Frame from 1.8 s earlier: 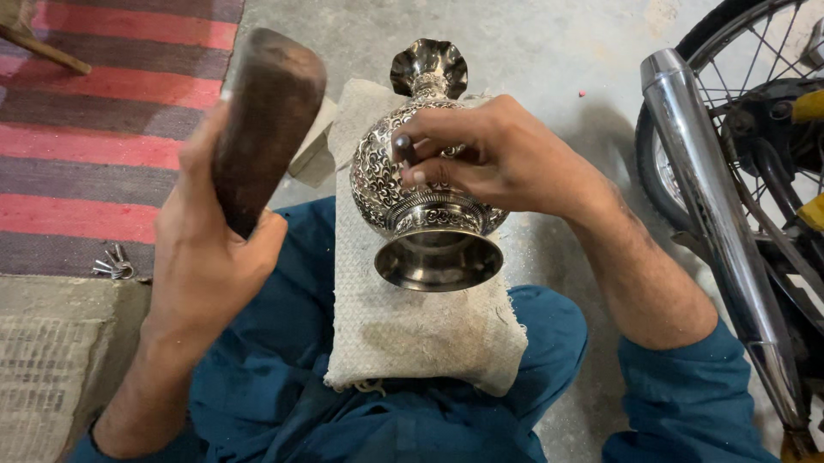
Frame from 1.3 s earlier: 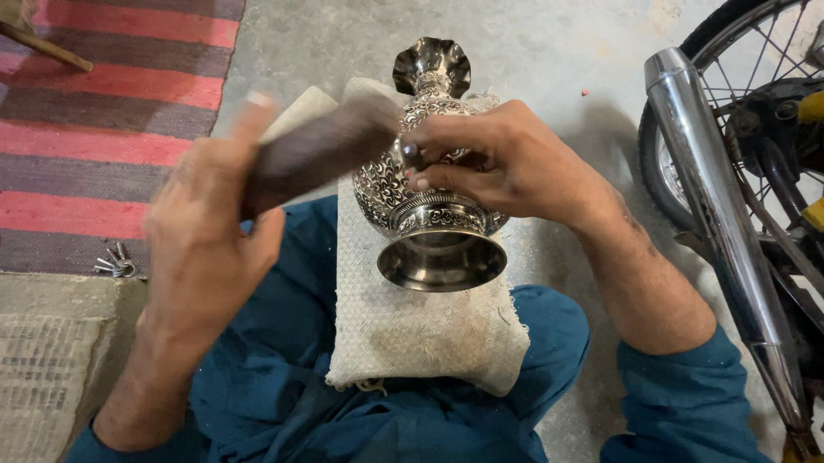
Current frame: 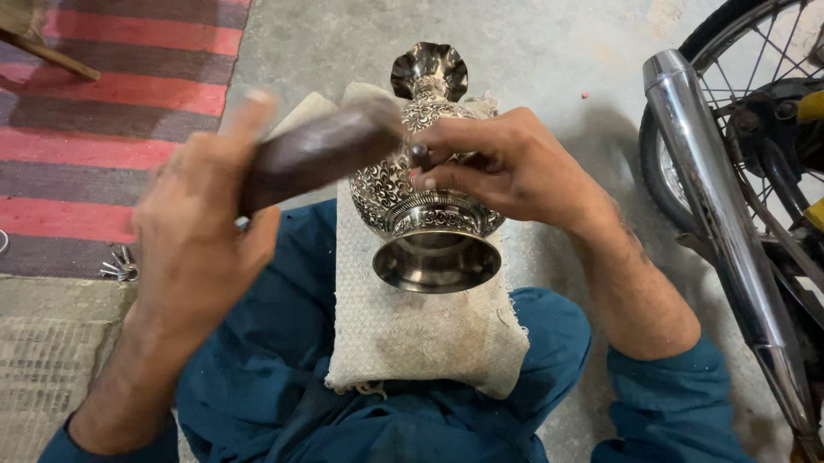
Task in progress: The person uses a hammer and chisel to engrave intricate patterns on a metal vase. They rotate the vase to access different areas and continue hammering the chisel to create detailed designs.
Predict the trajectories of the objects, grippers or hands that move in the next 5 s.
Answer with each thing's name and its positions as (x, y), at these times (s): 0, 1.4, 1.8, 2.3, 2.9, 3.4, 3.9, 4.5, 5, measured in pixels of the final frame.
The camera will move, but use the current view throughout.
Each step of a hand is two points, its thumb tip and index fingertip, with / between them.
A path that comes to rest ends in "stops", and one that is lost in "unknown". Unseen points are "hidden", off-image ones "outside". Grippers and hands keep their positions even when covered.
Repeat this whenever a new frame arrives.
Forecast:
dark wooden mallet stick: (290, 167) (295, 140) (289, 133) (315, 149) (313, 128) (321, 125) (308, 146) (323, 108) (342, 133)
small metal chisel: (420, 157) (429, 157) (434, 153) (437, 160) (441, 155) (441, 158) (440, 168) (448, 163) (451, 162)
left hand: (266, 191)/(281, 112) (272, 185)/(294, 95) (262, 168)/(291, 86) (273, 172)/(309, 83) (278, 180)/(293, 70) (274, 165)/(318, 82) (268, 150)/(323, 71) (267, 170)/(318, 76) (299, 144)/(359, 62)
right hand: (430, 179)/(410, 156) (435, 178)/(422, 147) (435, 177)/(423, 149) (437, 181)/(428, 152) (438, 180)/(429, 156) (439, 182)/(428, 159) (442, 187)/(435, 158) (443, 185)/(439, 159) (446, 183)/(442, 166)

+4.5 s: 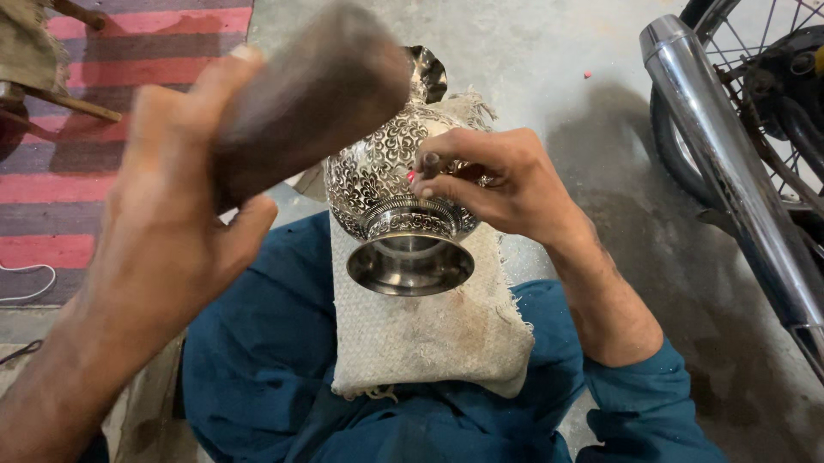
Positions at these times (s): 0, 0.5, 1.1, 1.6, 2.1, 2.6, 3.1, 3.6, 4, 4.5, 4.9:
engraved metal vase: (402, 176) (402, 176) (402, 176) (402, 176) (402, 176) (402, 176) (390, 181) (388, 239) (382, 239) (377, 250) (382, 268)
dark wooden mallet stick: (283, 129) (299, 151) (291, 332) (263, 404) stops
small metal chisel: (429, 165) (433, 164) (557, 199) (519, 238) (515, 246) hidden hidden hidden hidden (519, 314) (495, 390)
thin beige rope: hidden hidden hidden hidden hidden hidden hidden (345, 93) (322, 94) (302, 102) (296, 112)
left hand: (246, 192)/(276, 98) (271, 164)/(308, 81) (309, 358)/(296, 301) outside/(477, 452) (475, 437)/(486, 419) (341, 73)/(352, 52) (372, 107)/(395, 103) (283, 81)/(282, 74) (242, 78)/(251, 77) (214, 99)/(224, 109) (201, 114)/(219, 123)
right hand: (426, 187)/(419, 161) (431, 185)/(424, 168) (556, 193)/(558, 188) (505, 232)/(510, 221) (500, 231)/(504, 217) (539, 235)/(514, 237) (444, 269)/(451, 257) (502, 299)/(500, 282) (494, 281)/(494, 267) (503, 294)/(499, 301) (504, 361)/(472, 343)

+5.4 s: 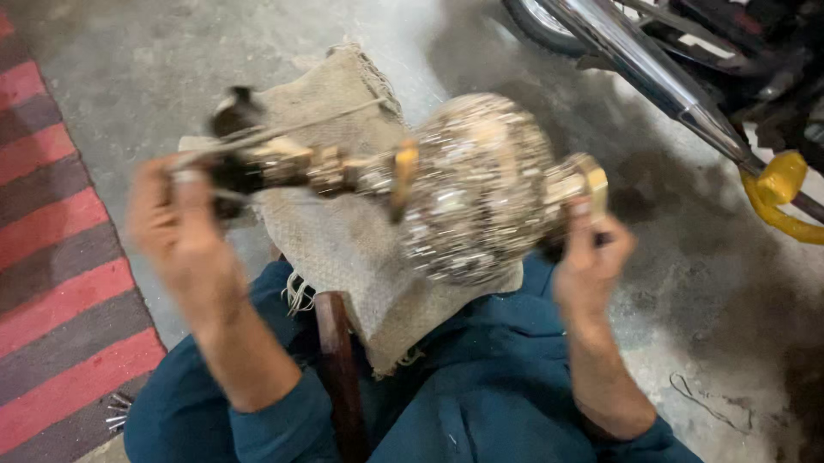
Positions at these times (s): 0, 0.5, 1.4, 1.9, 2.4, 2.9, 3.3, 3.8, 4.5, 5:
engraved metal vase: (469, 188) (603, 152) (515, 33) (423, 103) (400, 106) (371, 130) (363, 157) (370, 159) stops
small metal chisel: (600, 239) (777, 174) hidden hidden hidden hidden hidden hidden hidden hidden
thin beige rope: (257, 136) (347, 184) (417, 202) (448, 210) (455, 206) (430, 228) (424, 246) (434, 249) (420, 205) (399, 234)
left hand: (191, 168)/(209, 165) (330, 198)/(347, 204) (448, 301)/(444, 282) (471, 215)/(431, 195) (473, 206)/(440, 192) (433, 239)/(408, 234) (426, 257)/(405, 255) (392, 265)/(379, 258) (352, 254)/(342, 242) (342, 256)/(334, 250)
right hand: (578, 212)/(582, 214) (759, 137)/(724, 145) outside unknown

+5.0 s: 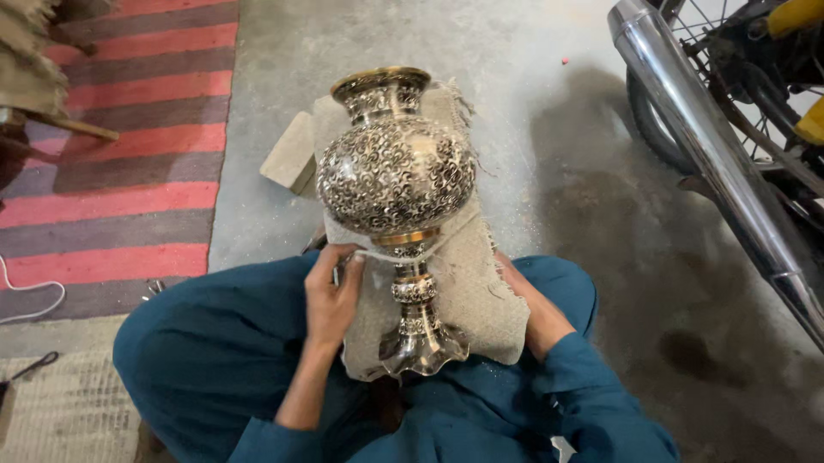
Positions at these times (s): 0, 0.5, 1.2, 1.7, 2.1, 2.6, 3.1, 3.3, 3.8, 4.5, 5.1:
dark wooden mallet stick: (388, 401) (388, 401) (388, 401) (388, 401) (308, 390) (223, 285) (165, 197) (212, 194) (177, 176) (163, 141) (145, 99)
small metal chisel: hidden hidden hidden (523, 221) (539, 215) (584, 110) (362, 82) (348, 86) (344, 78) (341, 79) (349, 82)
left hand: (360, 258)/(356, 249) (380, 267)/(378, 256) (382, 266)/(376, 249) (392, 360)/(395, 355) (351, 365)/(355, 351) (297, 345)/(275, 290) (335, 242)/(301, 238) (359, 229)/(328, 225) (320, 251)/(288, 225) (308, 213)/(262, 168) (301, 190)/(246, 115)
right hand: (458, 244)/(448, 238) (475, 201)/(476, 194) (470, 215)/(466, 206) (517, 199)/(518, 189) (540, 194)/(540, 186) (573, 114)/(577, 94) (373, 101)/(357, 81) (361, 103)/(342, 80) (359, 93)/(342, 71) (354, 91)/(336, 75) (358, 95)/(340, 81)

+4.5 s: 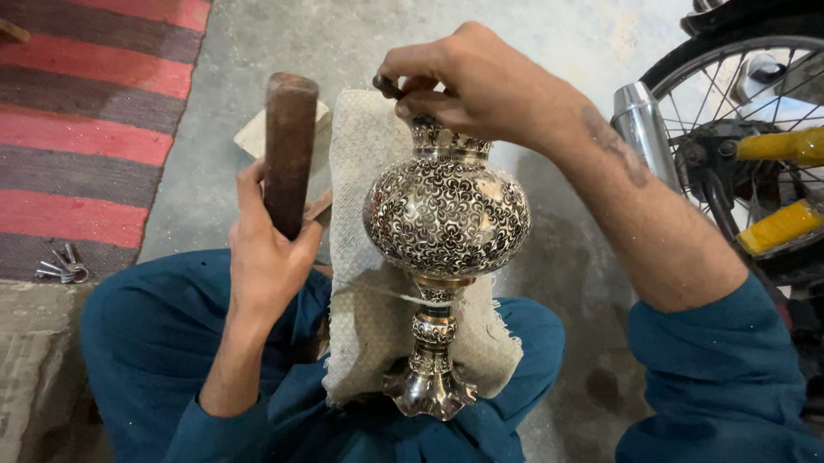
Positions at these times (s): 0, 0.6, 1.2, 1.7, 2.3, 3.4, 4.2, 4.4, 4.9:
dark wooden mallet stick: (287, 174) (311, 139) (300, 130) (343, 128) (366, 128) (419, 130) (432, 121) (432, 113) (484, 121)
small metal chisel: (390, 89) (395, 94) (393, 92) (399, 91) (395, 87) (406, 91) (409, 90) (409, 83) (415, 91)
left hand: (311, 216)/(271, 158) (310, 191)/(280, 101) (309, 184)/(258, 98) (307, 188)/(284, 102) (305, 181)/(264, 92) (300, 174)/(268, 92) (294, 175)/(270, 81) (287, 171)/(273, 80) (290, 172)/(292, 75)
right hand: (400, 105)/(387, 83) (400, 109)/(386, 89) (404, 109)/(390, 87) (402, 109)/(392, 85) (410, 106)/(399, 86) (408, 112)/(400, 82) (418, 111)/(403, 76) stops

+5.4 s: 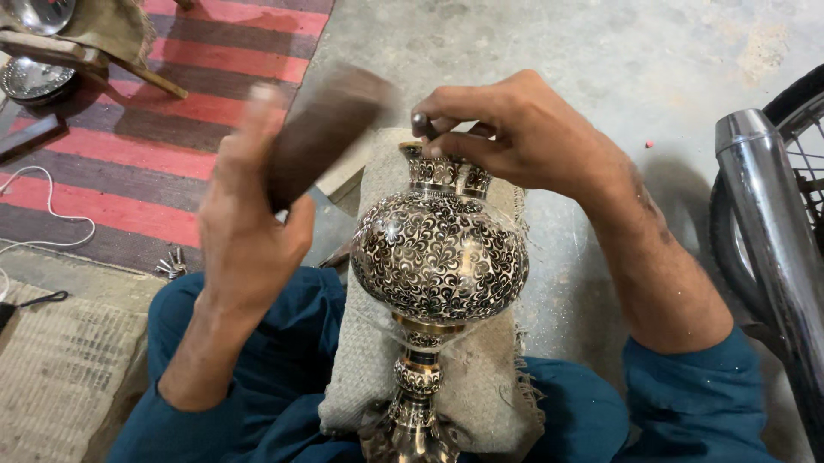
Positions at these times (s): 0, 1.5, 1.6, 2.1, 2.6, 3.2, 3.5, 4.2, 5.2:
dark wooden mallet stick: (306, 152) (319, 131) (316, 144) (328, 142) (334, 138) (328, 124) (317, 135) (340, 144) (224, 303)
small metal chisel: (424, 127) (447, 130) (450, 142) (448, 142) (449, 142) (452, 145) (453, 153) hidden (570, 206)
left hand: (298, 187)/(284, 105) (291, 155)/(310, 86) (287, 152)/(317, 85) (297, 148)/(320, 72) (288, 159)/(305, 74) (282, 144)/(317, 82) (281, 146)/(331, 75) (288, 140)/(343, 74) (218, 347)/(211, 287)
right hand: (436, 149)/(420, 118) (452, 152)/(438, 129) (452, 152)/(439, 131) (454, 160)/(442, 137) (453, 161)/(438, 134) (456, 160)/(444, 142) (458, 163)/(446, 143) (458, 167)/(450, 157) (566, 202)/(565, 193)

